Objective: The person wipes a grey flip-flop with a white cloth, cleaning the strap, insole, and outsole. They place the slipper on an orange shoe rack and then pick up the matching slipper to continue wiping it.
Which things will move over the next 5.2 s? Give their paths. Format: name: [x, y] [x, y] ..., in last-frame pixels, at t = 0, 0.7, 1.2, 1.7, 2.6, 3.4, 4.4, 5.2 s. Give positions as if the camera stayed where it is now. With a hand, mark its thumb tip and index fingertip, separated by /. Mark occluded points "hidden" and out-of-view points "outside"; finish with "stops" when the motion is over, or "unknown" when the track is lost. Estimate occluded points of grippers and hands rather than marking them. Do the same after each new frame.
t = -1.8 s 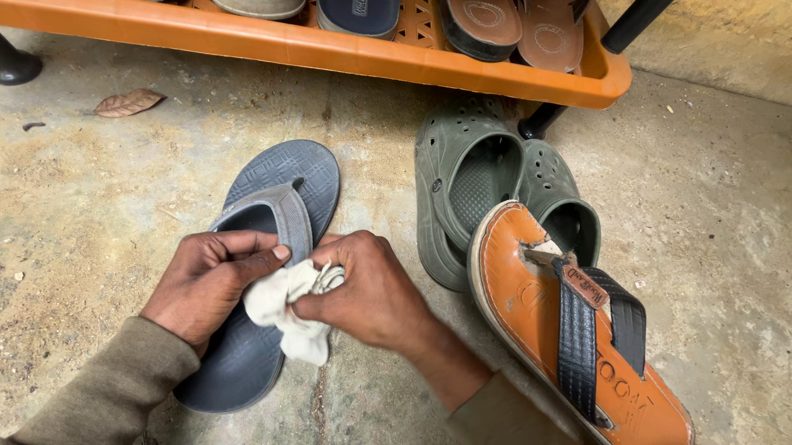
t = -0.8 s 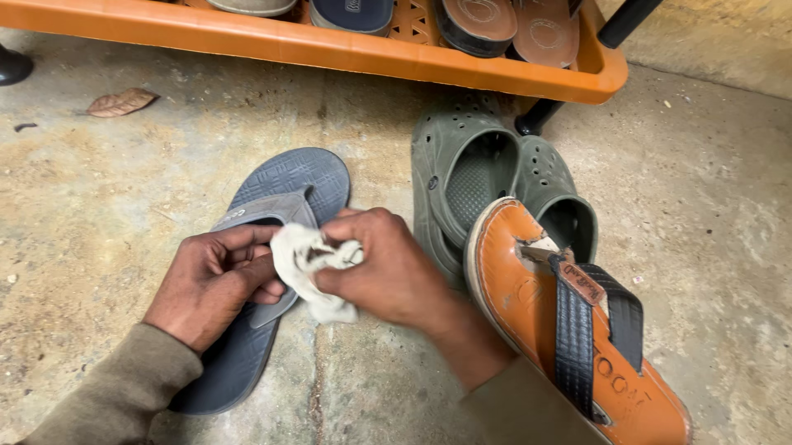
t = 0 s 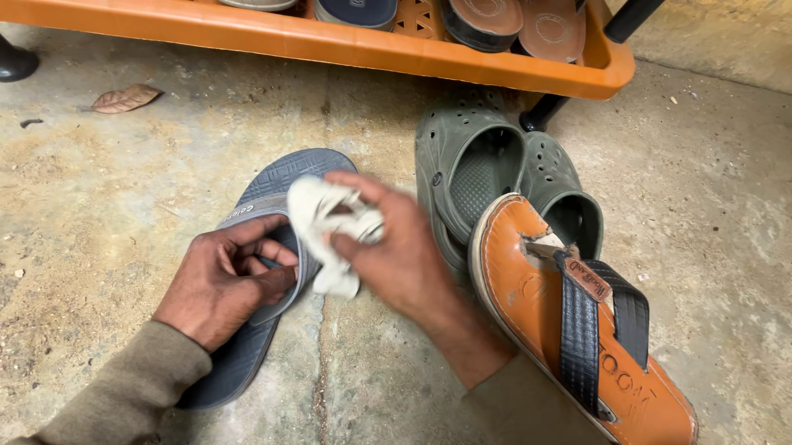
left hand: [288, 285]/[288, 228] [286, 285]/[283, 231] [276, 291]/[276, 256] [267, 250]/[260, 234] [289, 266]/[272, 260] [313, 320]/[317, 271] [299, 312]/[291, 259] [279, 279]/[256, 274]
right hand: [321, 244]/[318, 197] [323, 286]/[314, 263] [313, 308]/[301, 285] [282, 307]/[286, 286] [317, 239]/[318, 217] [351, 223]/[346, 207] [349, 272]/[333, 239] [338, 280]/[337, 250]

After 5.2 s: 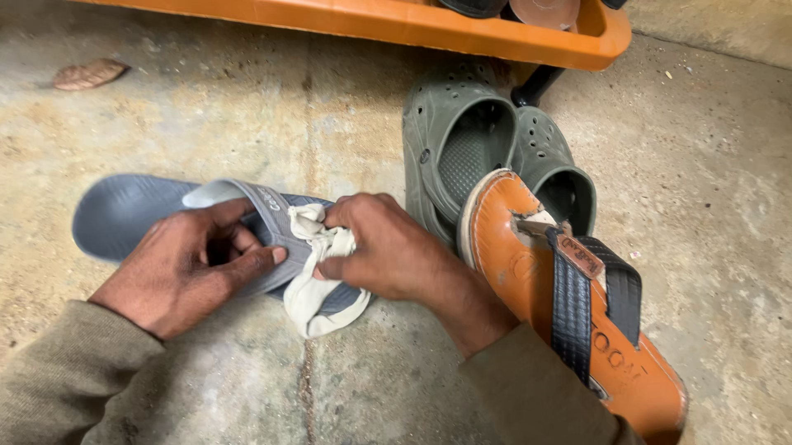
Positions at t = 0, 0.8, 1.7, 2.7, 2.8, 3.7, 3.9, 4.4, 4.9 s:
left hand: [261, 266]/[238, 261] [244, 303]/[286, 253] [290, 283]/[289, 269] [298, 280]/[299, 246] [289, 269]/[292, 231] [312, 326]/[281, 240] [323, 313]/[281, 209] [309, 305]/[269, 207] [312, 309]/[268, 213]
right hand: [322, 266]/[322, 235] [303, 247]/[304, 222] [292, 242]/[298, 223] [310, 249]/[300, 227] [309, 259]/[299, 233] [313, 243]/[306, 203] [325, 272]/[311, 242] [340, 278]/[322, 254] [321, 264]/[301, 238]

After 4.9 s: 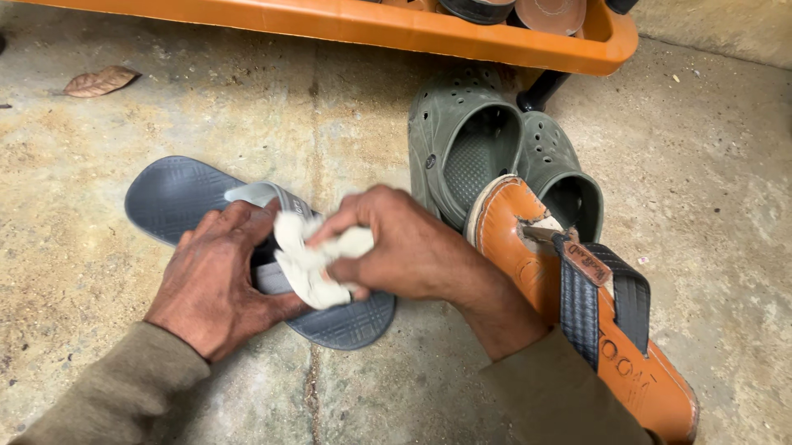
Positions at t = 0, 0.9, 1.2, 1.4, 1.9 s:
left hand: [320, 314]/[276, 218] [322, 315]/[295, 229] [311, 331]/[306, 230] [312, 322]/[297, 238] [318, 321]/[303, 213]
right hand: [329, 269]/[309, 242] [334, 259]/[318, 230] [338, 279]/[320, 258] [341, 215]/[334, 185] [330, 217]/[327, 182]

